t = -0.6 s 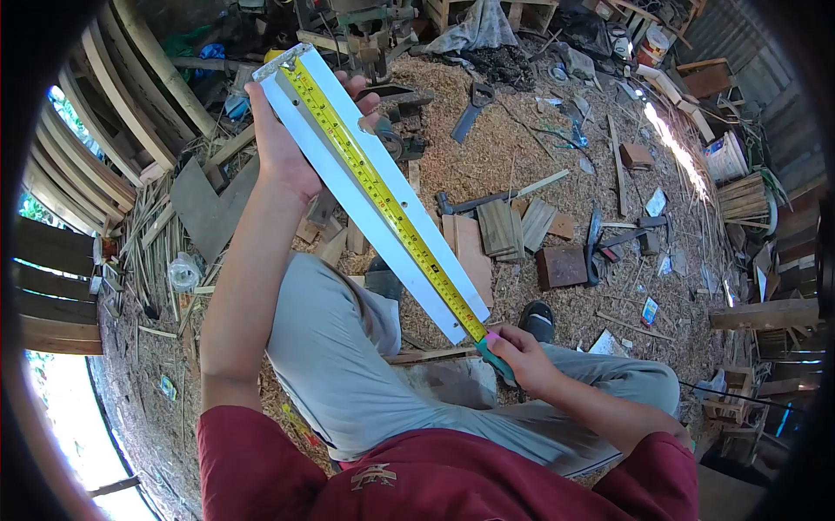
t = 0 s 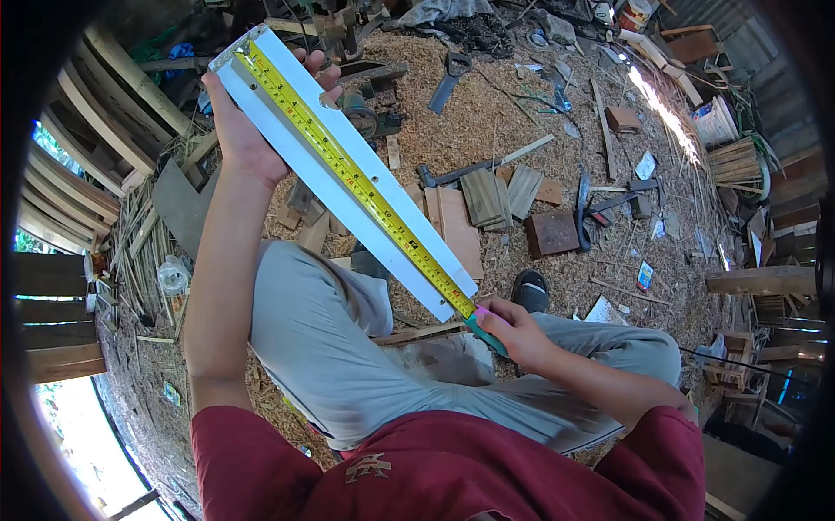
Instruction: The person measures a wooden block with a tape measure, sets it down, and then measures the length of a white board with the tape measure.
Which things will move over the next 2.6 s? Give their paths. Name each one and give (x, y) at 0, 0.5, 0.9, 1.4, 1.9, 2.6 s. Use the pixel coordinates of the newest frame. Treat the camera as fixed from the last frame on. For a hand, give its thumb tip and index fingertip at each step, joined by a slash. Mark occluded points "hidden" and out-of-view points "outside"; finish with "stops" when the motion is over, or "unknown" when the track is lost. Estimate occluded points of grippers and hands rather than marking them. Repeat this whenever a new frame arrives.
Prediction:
green tape measure with pink button: (487, 332) (487, 332) (491, 330) (516, 298) (509, 301) (486, 280)
left hand: (203, 78)/(306, 50) (204, 80)/(306, 51) (204, 79)/(302, 50) (228, 71)/(318, 62) (210, 74)/(298, 55) (255, 67)/(341, 65)
right hand: (478, 317)/(472, 319) (477, 316)/(471, 319) (478, 316)/(472, 319) (523, 280)/(503, 281) (507, 281)/(501, 293) (481, 254)/(500, 250)

